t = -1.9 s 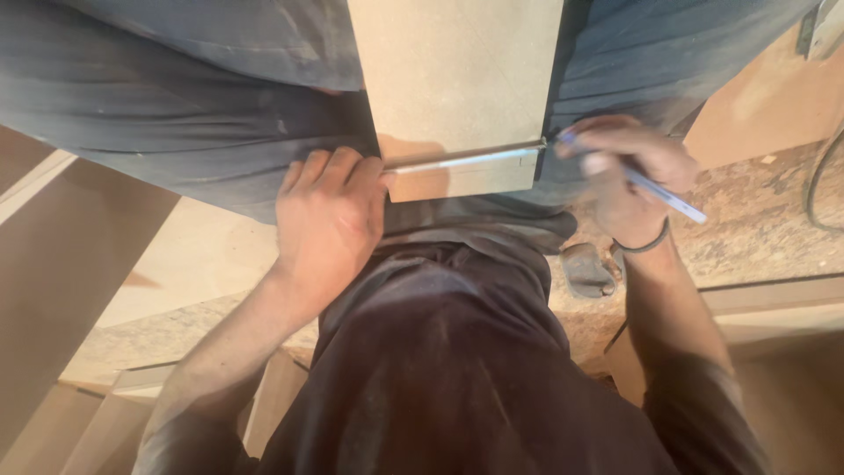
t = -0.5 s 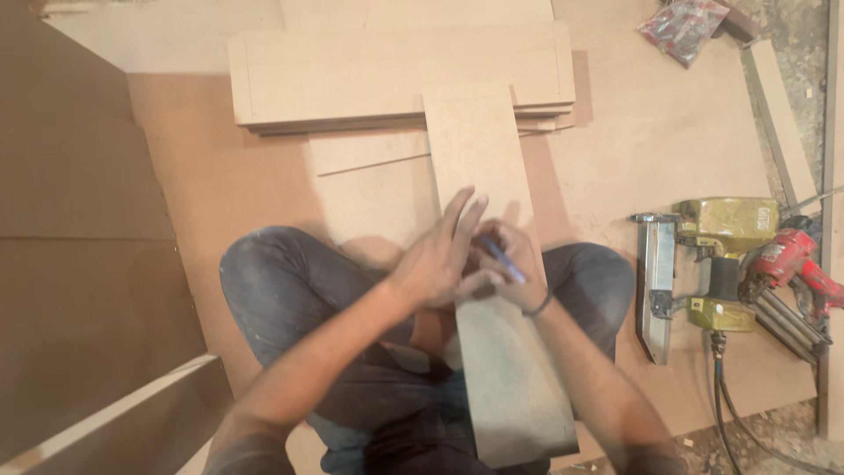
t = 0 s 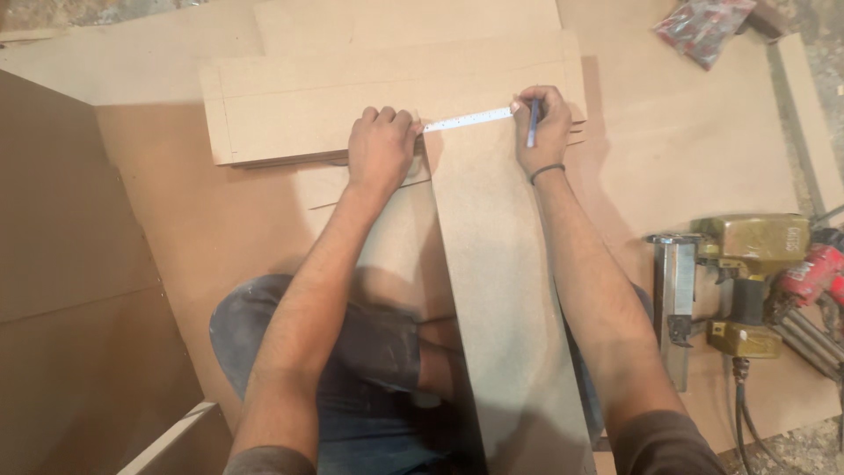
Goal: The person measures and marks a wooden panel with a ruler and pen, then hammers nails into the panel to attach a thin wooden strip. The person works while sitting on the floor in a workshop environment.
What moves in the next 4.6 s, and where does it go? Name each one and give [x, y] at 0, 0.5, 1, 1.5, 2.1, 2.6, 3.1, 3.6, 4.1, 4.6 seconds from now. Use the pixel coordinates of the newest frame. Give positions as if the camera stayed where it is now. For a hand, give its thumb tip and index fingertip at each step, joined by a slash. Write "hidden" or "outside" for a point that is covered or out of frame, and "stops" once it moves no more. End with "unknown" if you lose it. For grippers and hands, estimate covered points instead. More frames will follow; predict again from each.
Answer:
blue tape measure: [455, 123] [458, 51] [451, 45] [443, 39] [439, 36] [440, 41] [438, 44] [435, 45] [430, 46] [424, 42]
blue pen: [533, 123] [531, 54] [527, 50] [544, 32] [530, 23] [532, 26] [529, 29] [525, 28] [519, 29] [514, 24]
left hand: [418, 126]/[406, 130] [425, 53]/[427, 59] [418, 45]/[419, 49] [407, 43]/[413, 43] [399, 36]/[407, 39] [399, 43]/[408, 43] [398, 44]/[407, 45] [393, 42]/[404, 46] [390, 44]/[400, 44] [384, 40]/[393, 41]
right hand: [513, 94]/[523, 89] [508, 31]/[517, 43] [507, 23]/[507, 29] [522, 20]/[514, 22] [501, 28]/[498, 26] [502, 31]/[497, 30] [499, 35]/[495, 33] [493, 34]/[490, 33] [486, 35]/[483, 33] [480, 32]/[478, 29]

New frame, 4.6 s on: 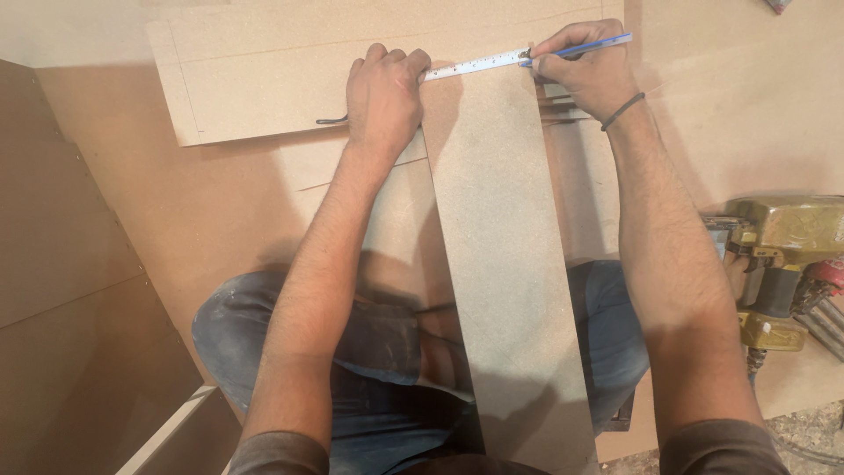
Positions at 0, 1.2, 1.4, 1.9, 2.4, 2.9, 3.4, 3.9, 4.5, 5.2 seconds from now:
long wooden panel: [509, 257] [509, 257] [509, 257] [509, 257] [509, 257] [494, 316] [470, 377] [462, 413] [476, 321] [486, 281]
blue tape measure: [460, 69] [457, 60] [455, 61] [456, 60] [464, 72] [429, 280] [416, 332] [380, 336] [686, 362] hidden
blue pen: [580, 49] [591, 33] [567, 42] [569, 43] [585, 66] [584, 304] [527, 422] [381, 455] [731, 453] hidden
left hand: [410, 66]/[421, 67] [413, 59]/[417, 59] [410, 60]/[417, 58] [411, 56]/[419, 56] [427, 71]/[435, 72] [434, 272]/[444, 279] [410, 336]/[423, 331] [324, 327]/[376, 299] [422, 320]/[420, 294] [445, 282]/[447, 255]
right hand: [534, 56]/[530, 53] [549, 26]/[545, 25] [524, 29]/[526, 17] [516, 27]/[522, 10] [528, 49]/[535, 25] [559, 290]/[552, 273] [509, 403]/[532, 380] [365, 442]/[360, 417] [729, 425]/[736, 409] unknown

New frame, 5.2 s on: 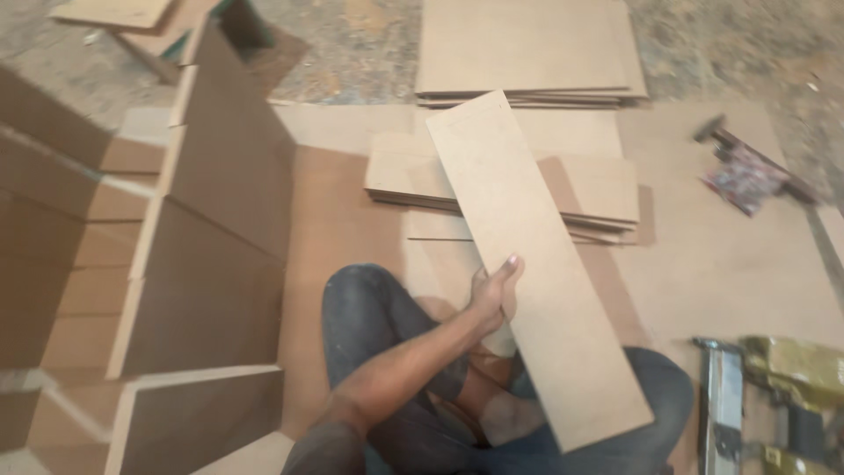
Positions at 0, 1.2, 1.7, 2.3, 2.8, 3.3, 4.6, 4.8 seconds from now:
long wooden panel: [538, 270] [498, 187] [504, 192] stops
plastic bag of nails: [742, 178] [742, 178] [742, 178] [742, 178] [742, 178] [715, 180] [749, 246] [749, 246]
left hand: [514, 259]/[515, 254] [503, 198]/[503, 213] [518, 288]/[506, 264] [550, 315]/[547, 303] [572, 310]/[563, 292] [568, 318]/[557, 302] [562, 319]/[558, 303] [560, 320]/[554, 303]

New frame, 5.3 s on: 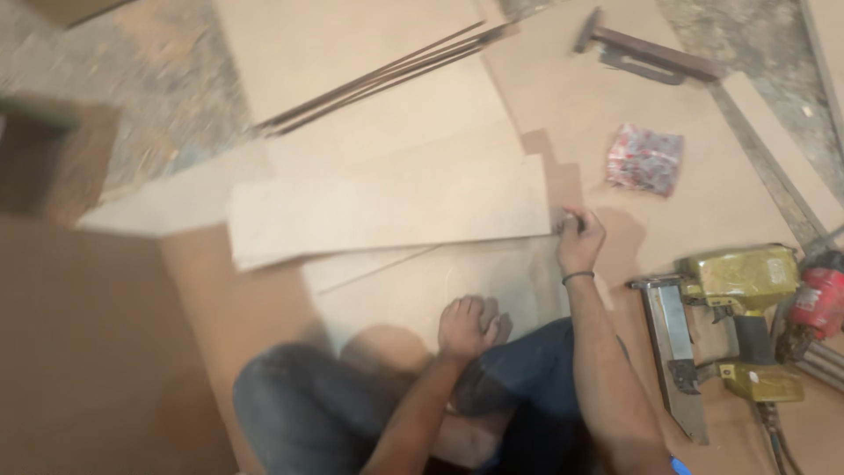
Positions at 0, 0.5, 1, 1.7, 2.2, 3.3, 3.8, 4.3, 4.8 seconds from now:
long wooden panel: [393, 208] [390, 217] [383, 225] [364, 206] stops
left hand: [498, 317]/[484, 300] [405, 278]/[400, 271] [356, 257]/[361, 258] [392, 274]/[390, 271] outside [365, 367]/[372, 365] unknown
right hand: [570, 198]/[563, 194] [539, 233]/[536, 235] [529, 252]/[540, 243] [581, 255]/[586, 240] [651, 470]/[666, 466] [479, 279]/[483, 269] [621, 247]/[624, 246] [659, 238]/[659, 227] [477, 285]/[487, 274]

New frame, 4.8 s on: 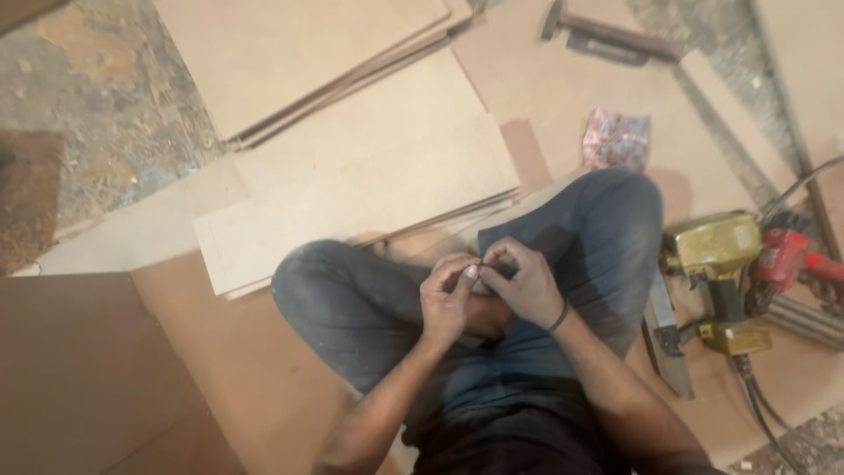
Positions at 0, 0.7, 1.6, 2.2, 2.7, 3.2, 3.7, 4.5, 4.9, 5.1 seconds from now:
wooden-handled hammer: [611, 34] [611, 34] [612, 20] [613, 41] [635, 198] [588, 212] [552, 162] [531, 163] [537, 155] [527, 161]
slotted metal plane blade: [607, 50] [607, 50] [607, 50] [611, 22] [620, 41] stops
small metal nail: [479, 268] hidden hidden hidden hidden hidden [478, 120] hidden hidden hidden
left hand: [473, 270]/[477, 262] [452, 125]/[453, 119] [468, 122]/[472, 116] [468, 123]/[473, 118] [471, 126]/[474, 120] [474, 123]/[477, 119] [473, 122]/[477, 119] [473, 123]/[478, 122] [469, 124]/[477, 119] [467, 125]/[477, 118]
right hand: [479, 268]/[487, 257] [488, 185]/[508, 162] [591, 42]/outside [606, 42]/[615, 26] [633, 206]/[623, 193] [573, 221]/[574, 206] [538, 181]/[541, 153] [523, 174]/[528, 141] [527, 167]/[533, 132] [525, 172]/[528, 139]

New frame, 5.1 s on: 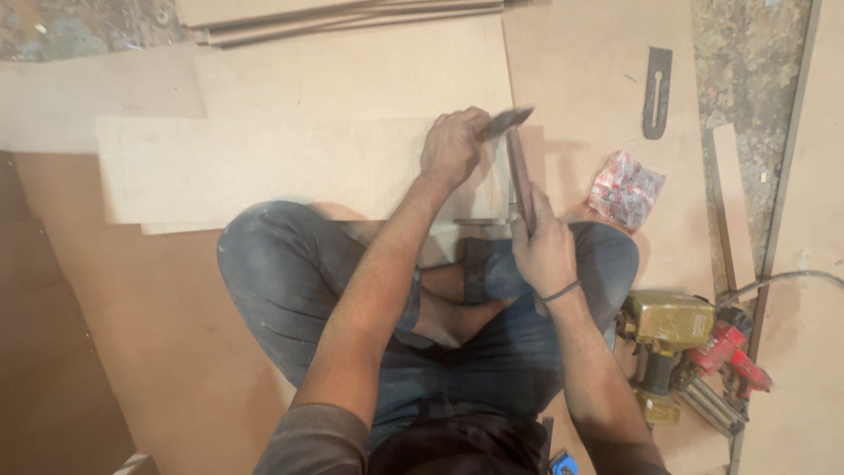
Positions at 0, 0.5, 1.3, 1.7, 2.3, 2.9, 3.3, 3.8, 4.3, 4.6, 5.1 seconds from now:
wooden-handled hammer: [524, 195] [548, 207] [542, 205] [537, 206] [558, 226] [552, 225] [554, 224] [537, 209] [528, 203] [526, 205] [537, 196]
left hand: [475, 132]/[489, 128] [478, 138]/[489, 132] [491, 169]/[489, 129] [490, 163]/[492, 130] [489, 134]/[493, 124] [491, 142]/[491, 138] [487, 143]/[490, 143] stops
right hand: [520, 215]/[536, 180] [534, 227]/[550, 192] [533, 227]/[544, 193] [528, 228]/[539, 195] [548, 228]/[553, 211] [543, 228]/[546, 211] [541, 230]/[547, 209] [527, 229]/[547, 192] stops

